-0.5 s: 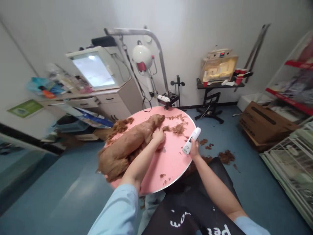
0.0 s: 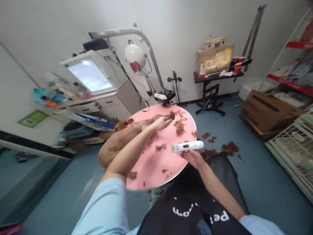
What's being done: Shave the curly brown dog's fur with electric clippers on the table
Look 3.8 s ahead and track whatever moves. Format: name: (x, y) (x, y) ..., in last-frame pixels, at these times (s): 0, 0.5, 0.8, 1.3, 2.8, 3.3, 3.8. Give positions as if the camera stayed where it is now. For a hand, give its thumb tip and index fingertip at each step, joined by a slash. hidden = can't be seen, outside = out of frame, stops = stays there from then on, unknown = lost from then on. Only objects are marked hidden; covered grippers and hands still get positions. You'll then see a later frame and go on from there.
white electric clippers: (188, 146) (163, 158) (156, 149) (157, 149) (184, 162) (182, 173) (163, 162)
small brown dog: (128, 137) (140, 146) (140, 148) (139, 147) (144, 141) (147, 138) (147, 140)
left hand: (174, 122)/(171, 127) (175, 123)/(171, 124) (171, 126)/(168, 126) (169, 125)/(167, 125) (172, 156)/(171, 155) (168, 141)/(169, 141) (167, 144)/(171, 142)
right hand: (191, 149)/(184, 142) (159, 152)/(158, 153) (158, 139)/(155, 143) (160, 137)/(153, 141) (181, 153)/(178, 151) (179, 155)/(176, 161) (168, 148)/(163, 152)

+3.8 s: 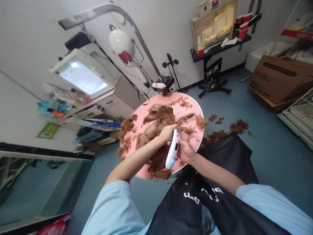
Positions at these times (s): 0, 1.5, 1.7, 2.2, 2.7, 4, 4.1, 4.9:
white electric clippers: (173, 149) (183, 151) (180, 147) (178, 143) (194, 150) (214, 132) (212, 132) (214, 145)
left hand: (174, 133)/(178, 130) (182, 130)/(179, 129) (181, 129)/(179, 130) (183, 129)/(182, 129) (183, 127)/(184, 126) (187, 128)/(186, 128) (188, 128)/(187, 128) (190, 129)/(189, 128)
right hand: (176, 136)/(171, 140) (185, 138)/(182, 140) (182, 137)/(179, 140) (184, 132)/(179, 134) (198, 147)/(196, 143) (196, 132)/(202, 128) (195, 133)/(201, 128) (194, 139)/(204, 135)

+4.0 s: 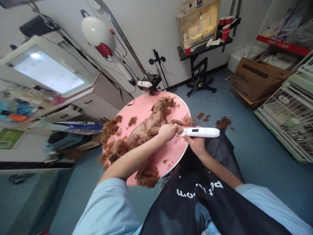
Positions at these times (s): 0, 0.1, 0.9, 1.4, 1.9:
white electric clippers: (201, 133) (198, 133) (200, 146) (196, 145) (191, 129)
right hand: (184, 134)/(189, 129) (182, 135)/(189, 129) (182, 142)/(191, 136) (181, 141)/(189, 136) (187, 129)/(187, 128)

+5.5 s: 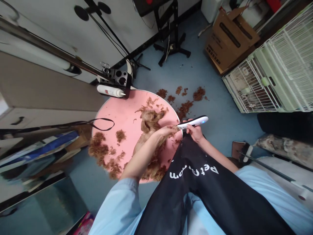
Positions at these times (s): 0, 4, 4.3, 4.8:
white electric clippers: (193, 123) (167, 153) (172, 142) (124, 162)
small brown dog: hidden (125, 177) (113, 198) outside
right hand: (186, 125)/(187, 121) (164, 161)/(159, 162) (166, 149)/(165, 147) (136, 194)/(124, 166)

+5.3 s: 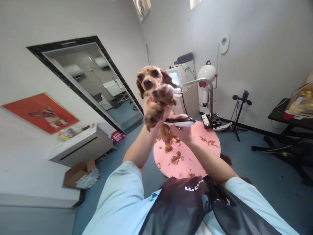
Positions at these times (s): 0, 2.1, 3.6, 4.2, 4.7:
white electric clippers: (179, 121) hidden (171, 129) (163, 139) (170, 137)
small brown dog: (157, 104) (151, 93) (145, 96) (147, 95) (147, 94)
left hand: (154, 94)/(160, 87) (153, 86)/(162, 76) (149, 88)/(157, 79) (152, 88)/(162, 80) (149, 89)/(157, 82)

